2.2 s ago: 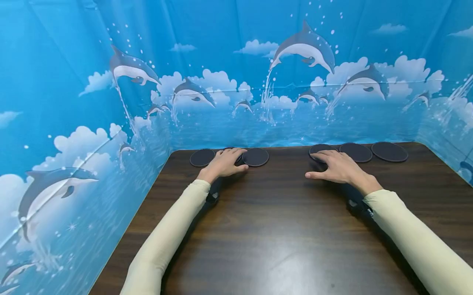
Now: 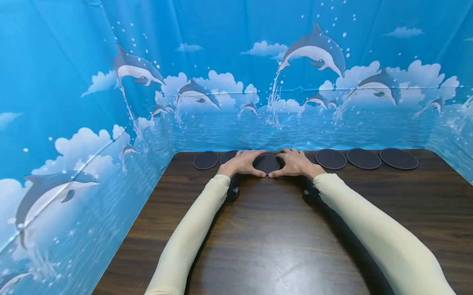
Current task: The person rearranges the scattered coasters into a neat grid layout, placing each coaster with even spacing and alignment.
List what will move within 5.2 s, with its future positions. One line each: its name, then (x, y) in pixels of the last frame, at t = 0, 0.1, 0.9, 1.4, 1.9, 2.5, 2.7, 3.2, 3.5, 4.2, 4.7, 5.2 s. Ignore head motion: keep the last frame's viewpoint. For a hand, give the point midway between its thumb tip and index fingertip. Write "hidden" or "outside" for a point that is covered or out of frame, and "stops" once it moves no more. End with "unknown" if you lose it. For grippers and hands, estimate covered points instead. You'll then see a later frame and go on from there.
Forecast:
round black coaster: (268, 164) (268, 163) (271, 167) (272, 167) (275, 172) (283, 188) (282, 193) (277, 200) (277, 205) stops
left hand: (261, 162) (261, 162) (265, 163) (265, 164) (269, 167) (273, 183) (271, 188) (267, 195) (266, 202) stops
right hand: (267, 165) (266, 165) (272, 170) (273, 171) (277, 174) (285, 188) (283, 194) (279, 204) stops

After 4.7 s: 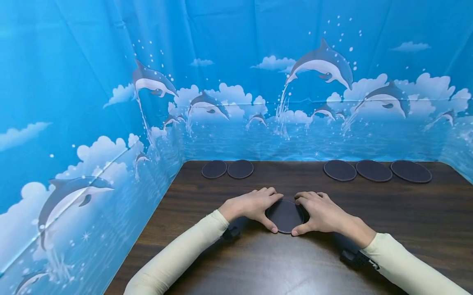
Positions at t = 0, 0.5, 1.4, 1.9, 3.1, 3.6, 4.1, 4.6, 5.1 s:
round black coaster: (240, 169) (240, 169) (240, 169) (240, 169) (240, 169) (243, 168) (246, 168) (263, 163) (280, 167)
left hand: (275, 213) (275, 212) (267, 199) (252, 183) (231, 170) (233, 170) (236, 170) (253, 165) (268, 169)
right hand: (287, 217) (288, 217) (292, 207) (282, 186) (249, 171) (246, 169) (247, 169) (267, 165) (283, 168)

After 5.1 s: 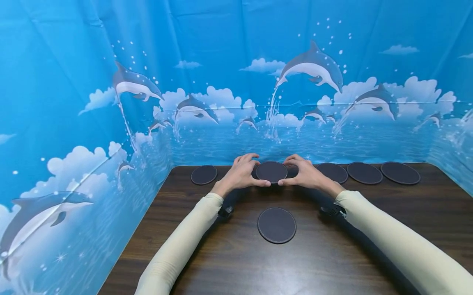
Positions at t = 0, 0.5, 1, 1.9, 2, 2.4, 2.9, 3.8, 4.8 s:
round black coaster: (271, 172) (286, 180) (300, 187) (317, 214) (317, 217) (316, 221) stops
left hand: (260, 174) (271, 181) (282, 189) (297, 216) (297, 219) stops
right hand: (275, 173) (290, 181) (304, 186) (322, 215) (321, 217) (321, 221) (320, 223) stops

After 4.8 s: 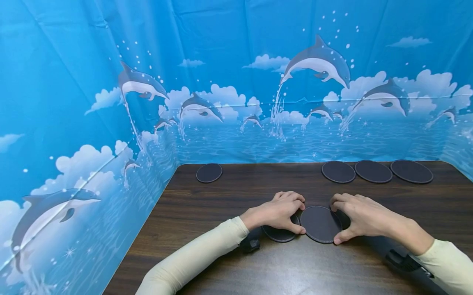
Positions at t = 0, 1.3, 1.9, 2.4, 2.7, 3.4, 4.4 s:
left hand: (299, 221) (300, 217) (277, 199) (256, 186) (250, 183) (226, 170) (199, 173)
right hand: (325, 225) (319, 213) (310, 200) (296, 196) (286, 193) (263, 183) (241, 174)

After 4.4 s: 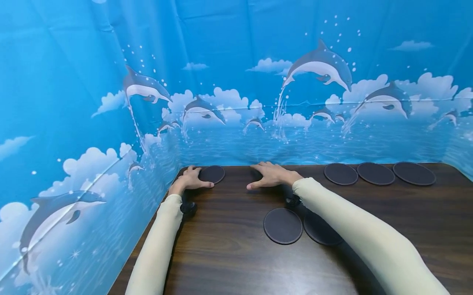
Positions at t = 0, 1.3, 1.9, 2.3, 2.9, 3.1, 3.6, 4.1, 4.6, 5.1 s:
round black coaster: (211, 175) (212, 175) (217, 177) (219, 177) (221, 178) (221, 179) (227, 174) (239, 172) (252, 169) (261, 168)
left hand: (201, 175) (202, 176) (206, 177) (208, 178) (211, 179) (211, 178) (216, 175) (227, 172) (240, 169) (248, 167)
right hand: (243, 176) (231, 174) (227, 174) (226, 175) (225, 175) (225, 174) (231, 172) (243, 171) (256, 168) (265, 167)

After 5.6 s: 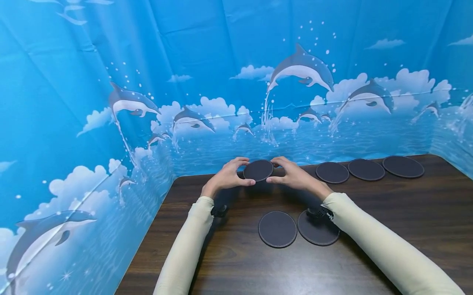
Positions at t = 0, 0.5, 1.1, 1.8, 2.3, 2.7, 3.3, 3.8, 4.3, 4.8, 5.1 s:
round black coaster: (259, 170) (272, 175) (286, 178) (314, 191) (339, 199) (353, 210) (362, 221) stops
left hand: (247, 171) (262, 176) (275, 177) (301, 191) (325, 199) (338, 212) (345, 224) (345, 225) (344, 224) (336, 205) (325, 199)
right hand: (262, 170) (277, 174) (290, 177) (319, 189) (343, 197) (358, 208) (365, 219) (367, 222) (366, 222) (362, 208) (360, 205)

